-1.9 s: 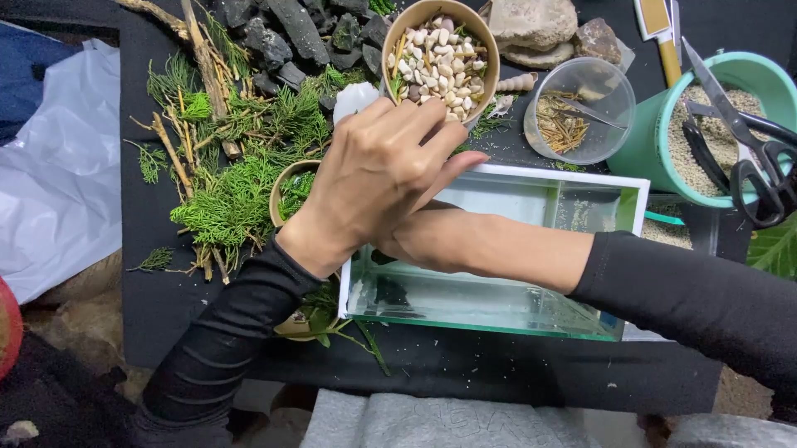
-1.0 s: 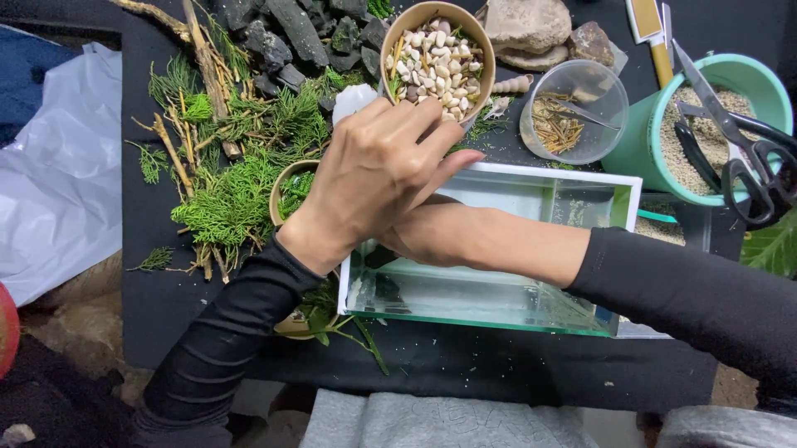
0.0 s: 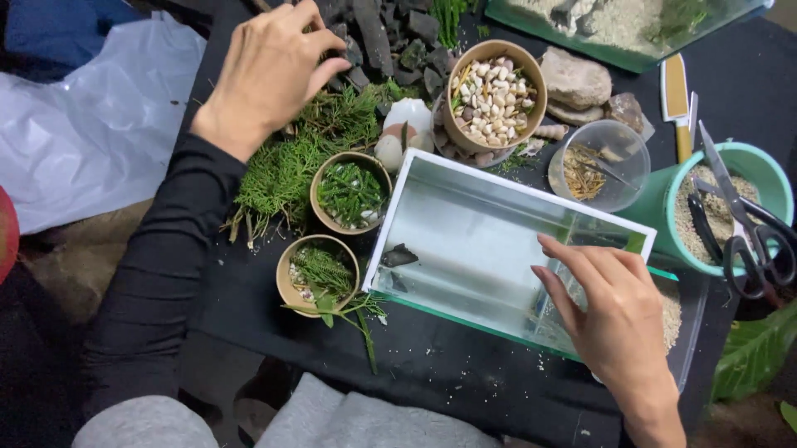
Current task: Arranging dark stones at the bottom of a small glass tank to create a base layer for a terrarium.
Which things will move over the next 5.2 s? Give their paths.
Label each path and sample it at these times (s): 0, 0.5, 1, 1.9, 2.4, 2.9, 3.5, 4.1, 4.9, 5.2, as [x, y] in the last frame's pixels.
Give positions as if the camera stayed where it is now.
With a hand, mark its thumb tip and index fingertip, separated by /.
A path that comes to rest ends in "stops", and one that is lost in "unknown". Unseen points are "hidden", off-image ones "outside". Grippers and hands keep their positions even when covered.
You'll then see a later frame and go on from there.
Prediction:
black chunky stone: hidden hidden hidden hidden hidden [484, 61] [583, 141] [469, 260] [437, 248] [438, 250]
left hand: [343, 64]/[336, 41] [378, 71]/outside [372, 75]/outside [336, 64]/[346, 9] unknown
right hand: [539, 272]/[544, 240] [546, 266]/[549, 245] [545, 267]/[547, 246] [546, 263]/[548, 245] [547, 263]/[547, 245] [583, 179]/[612, 117] [569, 176]/[581, 103] [474, 268]/[476, 256] [437, 250]/[432, 233] [448, 269]/[431, 232]

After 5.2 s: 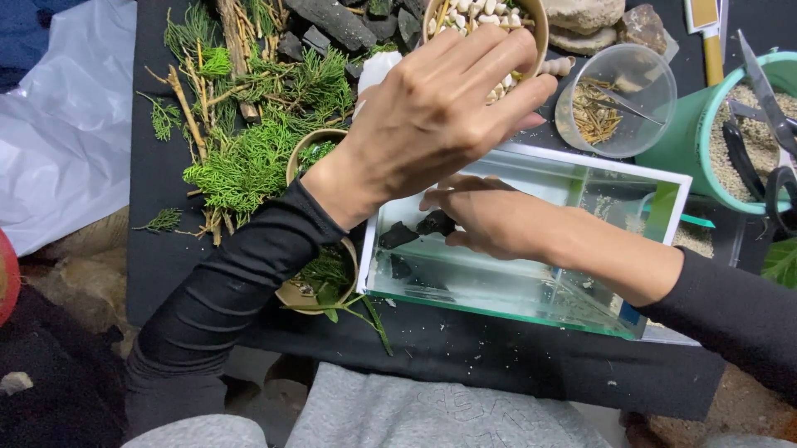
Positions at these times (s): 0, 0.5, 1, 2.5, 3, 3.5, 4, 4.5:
small dark gray stone: hidden hidden hidden hidden hidden hidden [498, 15] [619, 167]
left hand: [543, 103]/[535, 79] [544, 101]/[527, 83] [546, 97]/[527, 85] outside [371, 1]/outside [366, 14]/outside [451, 2]/outside [580, 140]/[603, 126]
right hand: [448, 244]/[426, 205] [443, 245]/[426, 207] [445, 245]/[424, 208] [565, 226]/[548, 187] [540, 219]/[536, 196] [545, 217]/[538, 193] [568, 151]/[584, 75] [576, 169]/[592, 94]

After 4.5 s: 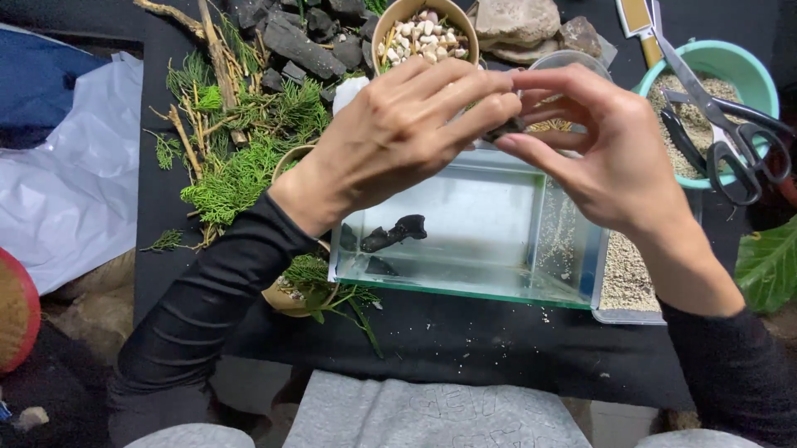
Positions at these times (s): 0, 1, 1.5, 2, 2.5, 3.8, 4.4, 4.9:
small dark gray stone: [504, 127] [438, 223] stops
long black charcoal-like stone: [303, 49] [303, 49] [303, 49] [303, 49] [303, 49] [303, 49] [291, 20] hidden
left hand: [492, 119]/[505, 103] [457, 148]/[442, 98] [456, 148]/[437, 103] [459, 147]/[435, 108] [458, 144]/[432, 105] [294, 65]/[282, 26] [273, 41]/outside [300, 35]/[278, 5]
right hand: [501, 146]/[503, 83] [473, 220]/[460, 220] [455, 226]/[452, 222] [447, 233]/[448, 220] [447, 230]/[443, 202] [507, 251]/[505, 232] stops

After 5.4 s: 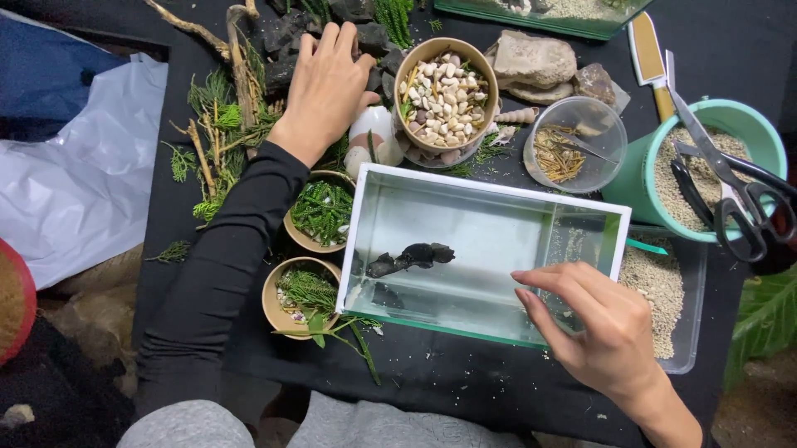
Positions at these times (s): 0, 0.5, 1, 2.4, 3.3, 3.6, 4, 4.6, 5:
thin flat dark stone: hidden hidden hidden [521, 272] [492, 265] [481, 254] [481, 261] [490, 258] [472, 252]
right hand: [519, 292]/[519, 280] [522, 291]/[523, 281] [585, 278]/[582, 249] [516, 306]/[537, 243] [495, 271]/[496, 251] [497, 257]/[483, 250] [503, 259]/[487, 252] [536, 253]/[515, 259] [515, 246]/[504, 260]

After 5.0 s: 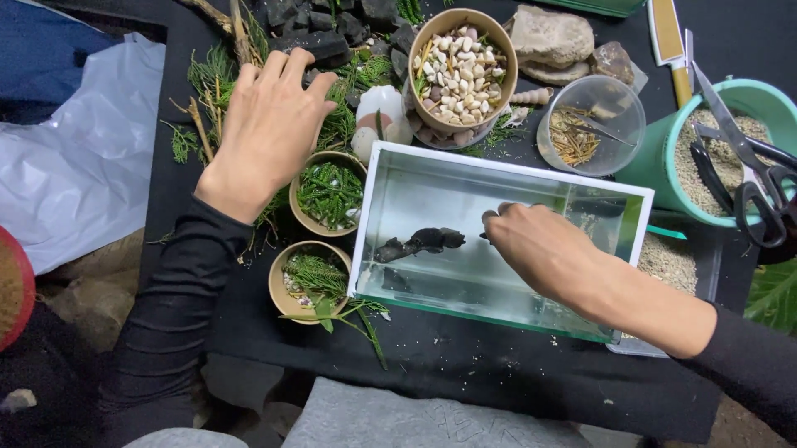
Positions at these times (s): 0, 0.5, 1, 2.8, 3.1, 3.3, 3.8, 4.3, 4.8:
thin flat dark stone: [486, 235] [470, 236] stops
left hand: [328, 103]/[323, 76] [325, 107]/[319, 76] [332, 112]/[325, 76] [285, 70]/[317, 36] [324, 62]/[330, 29] [341, 57]/[341, 23] [356, 63]/[351, 28] [358, 71]/[342, 55] [357, 66]/[342, 45]
right hand: [530, 230]/[517, 244] [514, 236]/[499, 248] [499, 236]/[496, 252] [357, 410]/[390, 393] unknown

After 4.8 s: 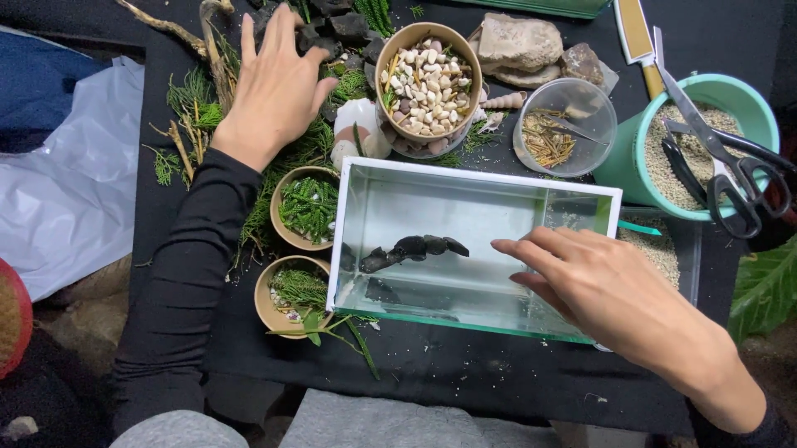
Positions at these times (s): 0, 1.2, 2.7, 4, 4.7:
dark gray stone: hidden hidden [505, 125] [490, 252] [494, 239]
left hand: [332, 82]/[316, 63] [319, 47]/[340, 33] [481, 123]/[496, 118] [473, 156]/[478, 122] [471, 157]/[477, 123]
right hand: [518, 280]/[497, 243] [514, 282]/[493, 248] [490, 146]/[522, 101] [517, 266]/[514, 271] [514, 266]/[506, 270]

